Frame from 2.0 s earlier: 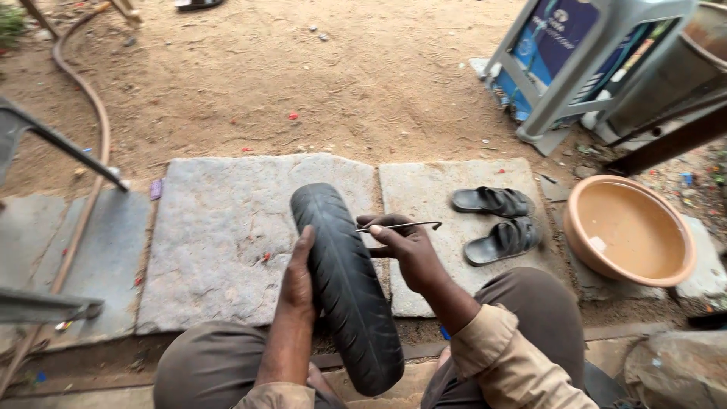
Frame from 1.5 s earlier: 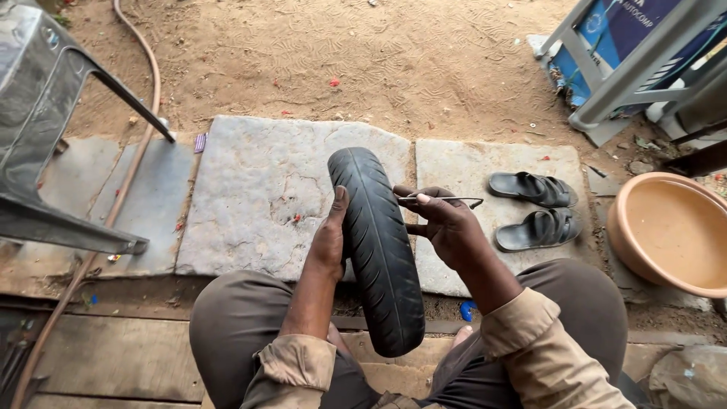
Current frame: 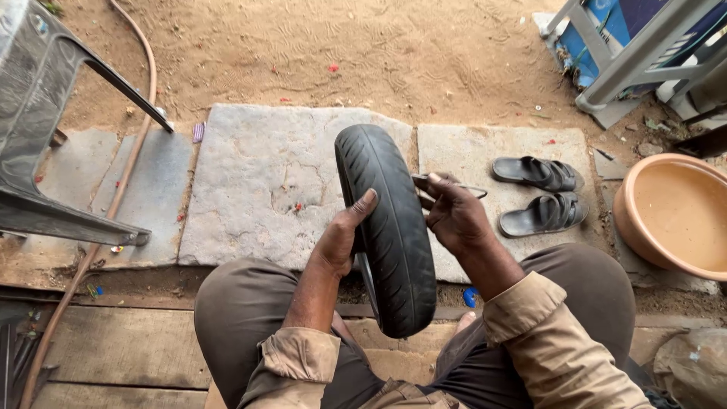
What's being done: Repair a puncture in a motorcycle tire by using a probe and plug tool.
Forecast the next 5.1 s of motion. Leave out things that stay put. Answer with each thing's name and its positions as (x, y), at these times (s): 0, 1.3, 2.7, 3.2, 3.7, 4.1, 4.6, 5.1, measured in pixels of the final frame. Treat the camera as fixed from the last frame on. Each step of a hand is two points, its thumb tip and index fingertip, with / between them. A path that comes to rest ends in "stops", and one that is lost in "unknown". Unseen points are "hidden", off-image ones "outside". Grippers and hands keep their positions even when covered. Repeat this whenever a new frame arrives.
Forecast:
black motorcycle tire: (386, 229) (385, 251) (383, 240) (386, 240) (383, 239) (379, 234) (379, 224) (382, 224)
thin bent metal probe tool: (452, 185) (525, 179) hidden hidden hidden (414, 227) (421, 224) (521, 206)
left hand: (371, 194)/(385, 201) (346, 189)/(368, 185) (338, 177)/(356, 173) (347, 178)/(376, 176) (340, 178)/(374, 178) (344, 187)/(366, 181) (331, 177)/(344, 174) (336, 179)/(352, 176)
right hand: (435, 179)/(427, 179) (486, 168)/(474, 160) (469, 224)/(457, 230) (449, 216)/(444, 226) (494, 214)/(468, 221) (450, 225)/(448, 234) (483, 220)/(471, 244) (491, 222)/(470, 235)

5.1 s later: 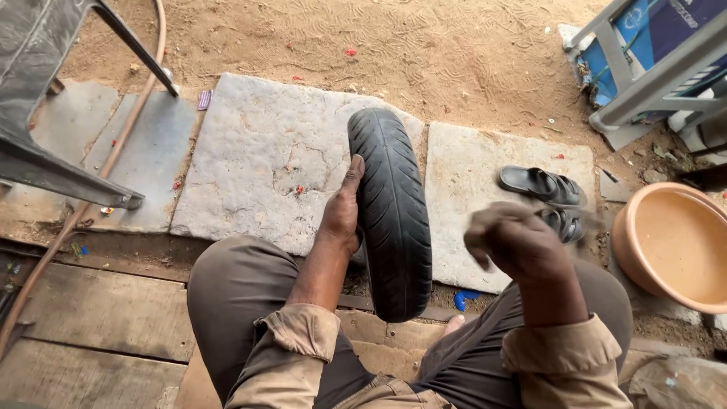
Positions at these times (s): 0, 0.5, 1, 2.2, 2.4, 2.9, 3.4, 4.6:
black motorcycle tire: (392, 214) (389, 213) (385, 214) (390, 222) (390, 218) (391, 211) (392, 208) (361, 196)
thin bent metal probe tool: (545, 207) (484, 173) (419, 211) (425, 216) (422, 208) (475, 232) (432, 206) (482, 178)
left hand: (351, 162)/(365, 162) (348, 162)/(355, 165) (346, 163)/(357, 163) (358, 162)/(387, 165) (357, 163)/(373, 168) (361, 173)/(380, 167) (378, 178)/(386, 179) (333, 133)/(349, 131)
right hand: (513, 220)/(489, 231) (469, 228)/(457, 242) (444, 235)/(442, 248) (466, 209)/(465, 236) (481, 207)/(469, 231) (510, 202)/(494, 224) (473, 198)/(462, 213) (508, 195)/(507, 187)

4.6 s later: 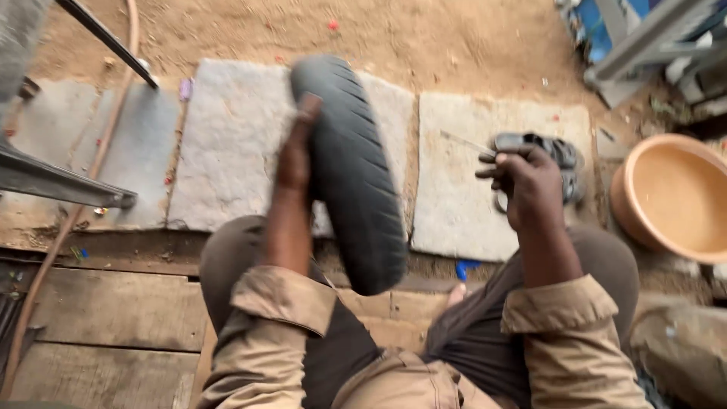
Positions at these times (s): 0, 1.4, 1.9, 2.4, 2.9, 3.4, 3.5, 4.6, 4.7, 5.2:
black motorcycle tire: (350, 174) (376, 199) (381, 205) (381, 196) (383, 197) (383, 195) (389, 195) (360, 206) (362, 204) (350, 201)
thin bent metal probe tool: (475, 145) hidden (426, 179) (424, 182) (448, 168) (420, 167) (431, 146) (440, 206) (458, 209) (469, 135)
left hand: (314, 109)/(332, 106) (345, 120)/(365, 121) (346, 129)/(369, 130) (346, 133)/(367, 130) (344, 126)/(359, 124) (374, 154)/(387, 168) (378, 154)/(395, 165) (314, 121)/(339, 124) (320, 123)/(338, 123) (294, 122)/(314, 117)
right hand: (502, 162)/(501, 153) (488, 208)/(472, 216) (455, 193)/(447, 202) (469, 188)/(456, 198) (459, 193)/(440, 200) (452, 181)/(433, 186) (461, 173)/(443, 182) (471, 195)/(458, 203) (480, 196)/(458, 209) (471, 177)/(461, 190)

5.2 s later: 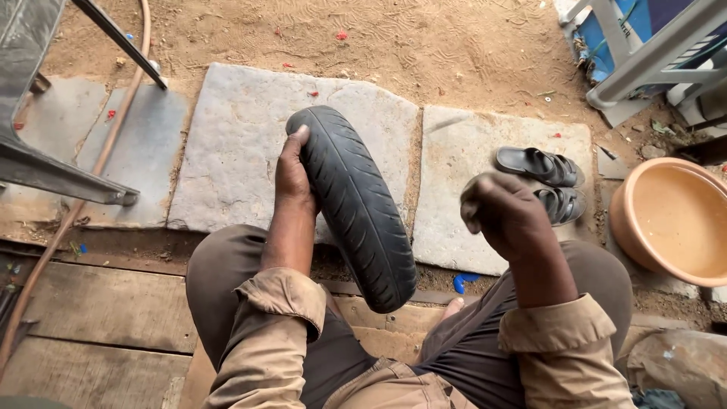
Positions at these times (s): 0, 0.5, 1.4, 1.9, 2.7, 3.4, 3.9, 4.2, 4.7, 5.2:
black motorcycle tire: (353, 208) (352, 209) (368, 205) (376, 229) (377, 226) (377, 228) (369, 200) (375, 204) stops
thin bent metal probe tool: (475, 148) (411, 212) (413, 175) (459, 170) (460, 150) (406, 218) (435, 168) (425, 182) (462, 227) (420, 190)
left hand: (302, 127)/(322, 124) (296, 127)/(317, 124) (355, 152)/(369, 149) (342, 144)/(364, 146) (347, 140)/(364, 145) (345, 141)/(363, 145) (341, 134)/(362, 135) (350, 140)/(367, 141) stops
right hand: (475, 189)/(464, 202) (449, 216)/(443, 227) (449, 186)/(430, 195) (488, 186)/(471, 194) (471, 187)/(457, 197) (451, 218)/(447, 232) (472, 193)/(459, 201) (442, 208)/(442, 222) (473, 223)/(463, 231) (459, 197)/(454, 211)

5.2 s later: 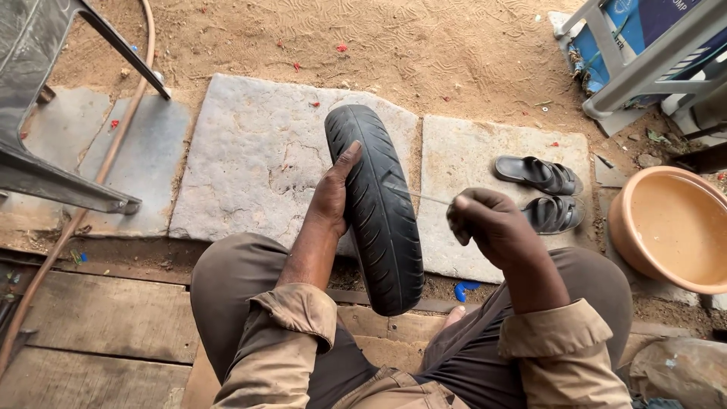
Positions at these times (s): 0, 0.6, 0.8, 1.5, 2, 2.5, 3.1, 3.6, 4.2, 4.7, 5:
black motorcycle tire: (377, 209) (379, 210) (379, 211) (379, 213) (380, 213) (380, 217) (378, 209) (393, 230) (399, 230) (387, 223) (386, 221)
thin bent metal probe tool: (419, 195) (492, 179) (502, 178) (427, 187) (467, 192) (438, 173) (419, 178) (435, 171) (444, 157) (419, 191) (433, 184)
left hand: (352, 147)/(366, 148) (361, 148)/(378, 152) (360, 148)/(378, 152) (354, 152)/(371, 155) (355, 148)/(373, 151) (342, 152)/(354, 149) (354, 148)/(372, 159) (374, 158)/(393, 167) (389, 177)/(394, 185) (361, 160)/(369, 172) (358, 157)/(365, 170)
right hand: (457, 202)/(453, 216) (472, 197)/(458, 198) (471, 205)/(455, 200) (435, 227)/(437, 238) (456, 225)/(445, 227) (440, 220)/(436, 227) (428, 202)/(415, 212) (439, 197)/(428, 209) (445, 188)/(436, 192) (460, 200)/(455, 197) (471, 199)/(460, 197)

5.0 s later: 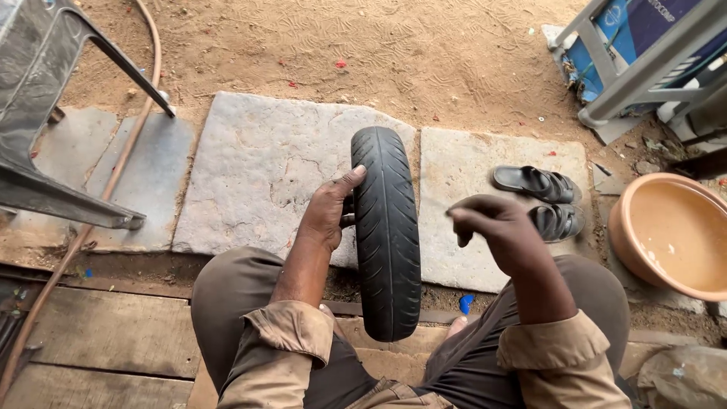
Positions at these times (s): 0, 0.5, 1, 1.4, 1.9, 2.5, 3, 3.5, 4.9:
black motorcycle tire: (386, 233) (385, 232) (383, 235) (383, 219) (391, 219) (392, 242) (398, 243) (400, 249) hidden
thin bent metal probe tool: (432, 197) (433, 205) (428, 197) (438, 176) (424, 185) (486, 165) (487, 200) (553, 193) (589, 134)
left hand: (358, 171)/(366, 183) (358, 170)/(364, 181) (354, 171)/(362, 177) (378, 180)/(375, 168) (385, 181)/(389, 190) (379, 178)/(391, 186) (387, 181)/(396, 188) (388, 182)/(392, 193) unknown
right hand: (470, 211)/(459, 209) (464, 218)/(452, 218) (446, 223)/(446, 231) (459, 205)/(449, 210) (439, 210)/(426, 213) (473, 194)/(462, 194) (442, 209)/(436, 204) (545, 188)/(539, 188) (586, 137)/(585, 133)

